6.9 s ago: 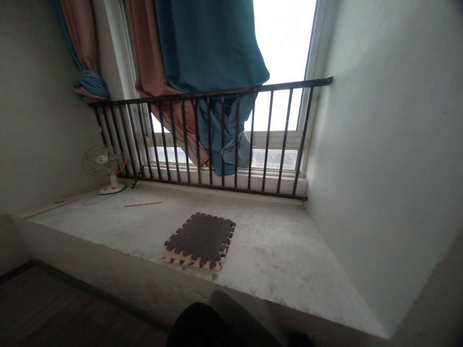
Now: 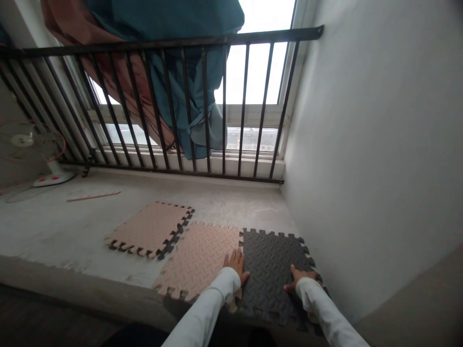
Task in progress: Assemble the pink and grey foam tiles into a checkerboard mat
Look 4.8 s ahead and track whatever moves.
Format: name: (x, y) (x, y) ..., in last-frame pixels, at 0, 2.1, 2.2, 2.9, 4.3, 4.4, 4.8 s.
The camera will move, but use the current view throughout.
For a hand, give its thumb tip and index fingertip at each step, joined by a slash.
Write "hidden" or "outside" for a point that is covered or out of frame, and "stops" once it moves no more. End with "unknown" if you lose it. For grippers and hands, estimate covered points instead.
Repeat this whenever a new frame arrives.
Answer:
pink foam tile: (150, 227) (226, 224) (260, 230) (267, 217) stops
left hand: (248, 273)/(243, 254) (255, 251)/(256, 239) (264, 264)/(262, 244) (214, 260)/(209, 248) (214, 260)/(209, 247) unknown
right hand: (284, 289)/(290, 266) (289, 289)/(292, 267) (289, 287)/(297, 268) (265, 236)/(274, 230) (249, 236)/(257, 228) (245, 236)/(252, 227) (241, 233)/(245, 228)

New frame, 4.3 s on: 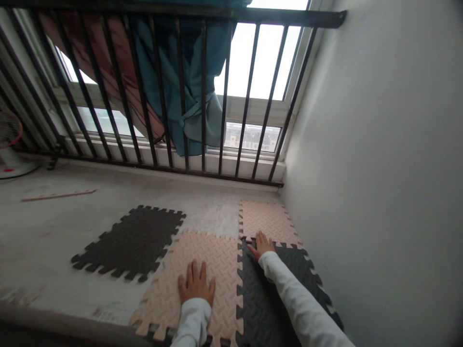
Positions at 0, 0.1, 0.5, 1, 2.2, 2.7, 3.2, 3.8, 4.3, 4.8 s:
dark grey foam tile: (132, 241) (132, 241) (132, 241) (133, 238) (213, 217) stops
right hand: (248, 248)/(256, 237) (243, 249)/(251, 237) (239, 244)/(243, 237) (260, 247)/(263, 236) unknown

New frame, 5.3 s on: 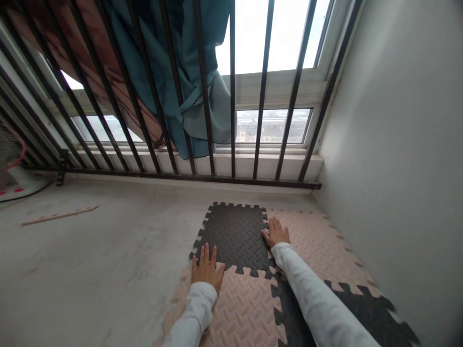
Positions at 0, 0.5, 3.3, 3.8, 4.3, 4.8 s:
pink foam tile: (231, 310) (231, 310) (231, 310) outside hidden (220, 263)
right hand: (265, 228)/(271, 218) (253, 216)/(261, 207) unknown

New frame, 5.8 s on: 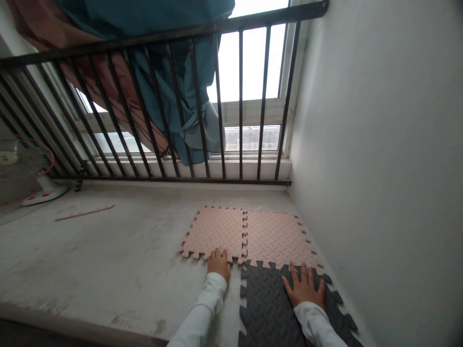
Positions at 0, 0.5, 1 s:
left hand: (226, 265)/(226, 250) (220, 257)/(223, 254) (220, 260)/(219, 252)

